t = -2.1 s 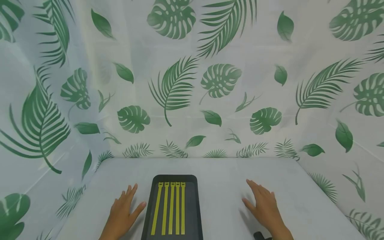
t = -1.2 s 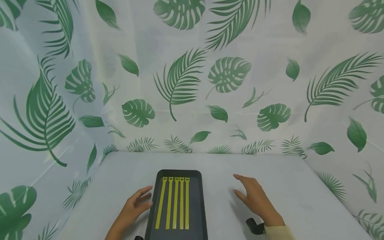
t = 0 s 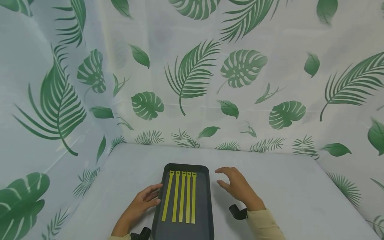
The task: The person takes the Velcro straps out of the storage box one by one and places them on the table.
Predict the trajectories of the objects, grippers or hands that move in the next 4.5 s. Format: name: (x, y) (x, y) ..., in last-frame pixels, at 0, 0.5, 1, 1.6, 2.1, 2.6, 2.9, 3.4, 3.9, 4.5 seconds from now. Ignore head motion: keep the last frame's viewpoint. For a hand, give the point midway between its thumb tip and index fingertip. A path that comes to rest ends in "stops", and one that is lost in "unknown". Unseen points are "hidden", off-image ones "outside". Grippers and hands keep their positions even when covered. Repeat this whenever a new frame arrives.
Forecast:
yellow Velcro strap: (168, 195) (168, 195) (168, 195) (168, 195) (168, 195) (168, 195) (167, 194) (167, 194) (165, 192) (168, 177)
right hand: (223, 177) (212, 178) (202, 181) (189, 182) (181, 184) (176, 185) (175, 185) (176, 185) (174, 184) (176, 173)

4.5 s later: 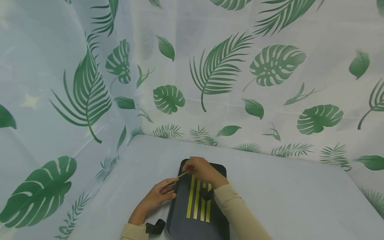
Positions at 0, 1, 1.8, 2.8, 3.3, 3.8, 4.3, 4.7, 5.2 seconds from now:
yellow Velcro strap: (184, 173) (195, 170) (209, 178) (231, 184) (237, 191) (237, 199) (237, 203) stops
right hand: (193, 171) (203, 173) (214, 175) (236, 180) (242, 188) (243, 196) (244, 200) (245, 201) (243, 194)

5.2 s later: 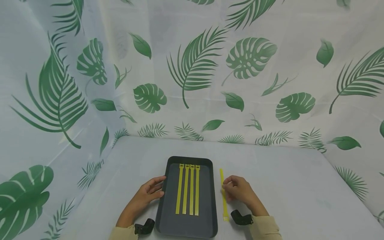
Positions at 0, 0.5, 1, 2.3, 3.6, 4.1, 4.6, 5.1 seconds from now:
yellow Velcro strap: (180, 189) (180, 189) (180, 189) (180, 189) (180, 189) (178, 187) (178, 187) (176, 182)
right hand: (229, 185) (225, 180) (219, 178) (194, 176) (186, 175) stops

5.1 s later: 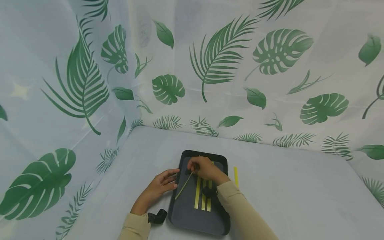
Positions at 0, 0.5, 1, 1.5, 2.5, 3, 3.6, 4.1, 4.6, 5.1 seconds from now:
yellow Velcro strap: (190, 177) (193, 166) (199, 159) (207, 163) (235, 175) (245, 182) (249, 192) (248, 195) (248, 196) (245, 176)
right hand: (198, 171) (200, 166) (205, 165) (212, 168) (238, 175) (249, 181) (252, 191) (253, 193) (253, 194) (252, 182)

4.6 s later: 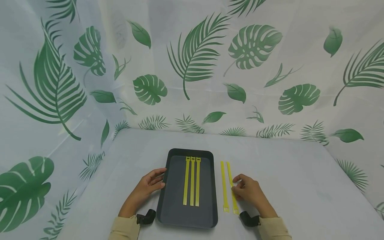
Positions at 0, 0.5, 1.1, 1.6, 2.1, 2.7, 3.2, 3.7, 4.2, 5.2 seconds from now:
yellow Velcro strap: (232, 187) (226, 167) stops
yellow Velcro strap: (187, 181) (187, 181) (187, 181) (187, 181) (187, 181) (187, 181) (187, 181) (185, 181) (185, 180) (184, 169)
right hand: (239, 186) (237, 175) (222, 166) (212, 164) (201, 164) (193, 169) (192, 171) (191, 172) (191, 172) (189, 163)

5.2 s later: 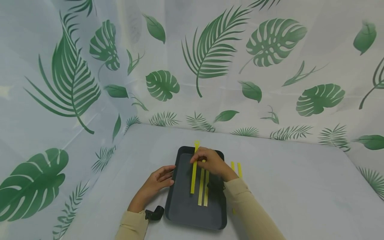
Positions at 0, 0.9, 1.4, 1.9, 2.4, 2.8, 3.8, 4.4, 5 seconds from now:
yellow Velcro strap: (194, 168) (203, 164) (210, 164) (219, 169) (227, 174) (232, 176) (248, 184) (252, 190) (251, 191)
right hand: (200, 162) (207, 161) (214, 163) (224, 167) (232, 169) (239, 170) (254, 176) (258, 182) (258, 184)

